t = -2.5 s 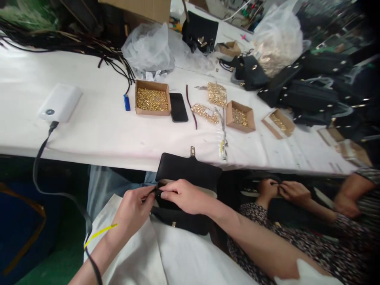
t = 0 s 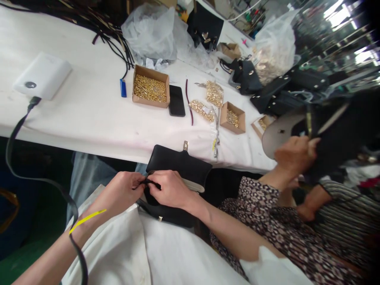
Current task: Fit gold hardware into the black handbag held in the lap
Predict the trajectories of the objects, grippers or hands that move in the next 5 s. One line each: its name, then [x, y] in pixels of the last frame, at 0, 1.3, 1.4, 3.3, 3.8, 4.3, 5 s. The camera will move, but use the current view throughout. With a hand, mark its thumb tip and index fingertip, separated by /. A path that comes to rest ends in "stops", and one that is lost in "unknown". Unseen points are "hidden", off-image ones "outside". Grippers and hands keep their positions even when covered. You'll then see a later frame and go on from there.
black handbag with gold clasp and beige lining: [176, 188] [177, 187] [177, 187] hidden hidden [175, 177] [174, 183]

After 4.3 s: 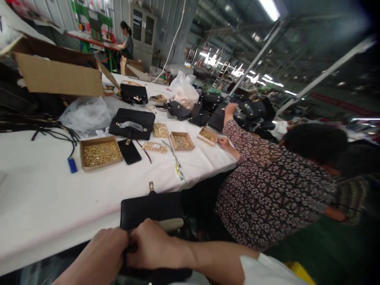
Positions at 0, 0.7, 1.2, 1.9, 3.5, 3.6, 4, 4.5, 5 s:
black handbag with gold clasp and beige lining: [152, 226] [152, 234] [152, 237] [148, 234] hidden hidden hidden hidden [137, 238]
small gold hardware piece: hidden hidden hidden hidden hidden hidden hidden [106, 146] [112, 207]
left hand: [119, 255]/[120, 261] [111, 257]/[114, 266] [111, 258]/[110, 259] [103, 284]/outside unknown
right hand: [125, 264]/[132, 257] [125, 263]/[130, 257] [126, 264]/[134, 255] [148, 244]/[150, 240] [114, 186]/[113, 188] unknown

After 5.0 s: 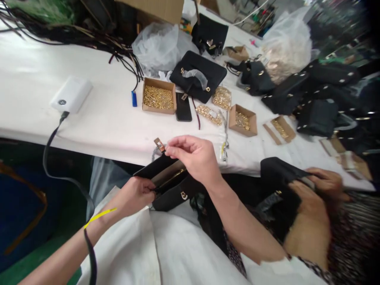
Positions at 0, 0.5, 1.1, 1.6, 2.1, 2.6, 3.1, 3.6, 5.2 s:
black handbag with gold clasp and beige lining: [171, 182] [176, 177] [175, 179] [177, 180] [176, 182] [176, 182] [177, 181] [179, 182] [161, 182]
left hand: [152, 194]/[149, 199] [151, 196]/[154, 198] [151, 193]/[155, 196] [153, 191]/[157, 195] [154, 192]/[157, 196] [154, 192]/[157, 196] [154, 194]/[154, 200] [160, 195]/[160, 202] [148, 164]/[151, 153]
right hand: [168, 147]/[168, 143] [166, 191]/[159, 194] [162, 187]/[160, 191] [163, 188]/[161, 191] [163, 188]/[160, 192] [164, 189]/[162, 192] [164, 191]/[159, 188] [168, 191]/[166, 190] [149, 228]/[155, 230]

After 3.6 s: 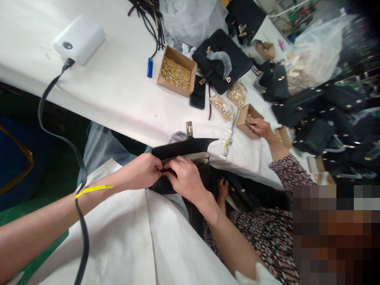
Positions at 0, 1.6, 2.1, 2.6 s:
black handbag with gold clasp and beige lining: [181, 165] [170, 159] [155, 155] [170, 143]
left hand: [160, 174]/[160, 180] [166, 136]/[163, 129] [133, 152]/[137, 138] [163, 166]/[149, 166]
right hand: [167, 172]/[166, 171] [151, 199]/[155, 203] [167, 187]/[174, 195] [198, 137]/[191, 123]

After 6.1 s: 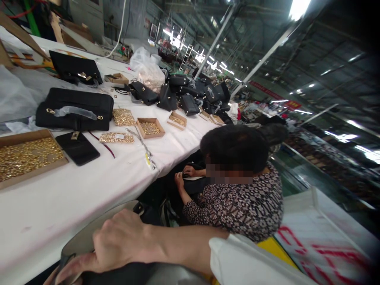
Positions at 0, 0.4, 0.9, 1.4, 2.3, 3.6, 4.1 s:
black handbag with gold clasp and beige lining: [110, 253] [102, 274] [125, 271] [128, 272] outside stops
right hand: [61, 283]/[108, 252] [63, 278]/[99, 251] [105, 243]/[102, 242] [95, 259]/[88, 259] [84, 282]/[81, 281] [94, 265]/[94, 267] [84, 278]/[82, 282]

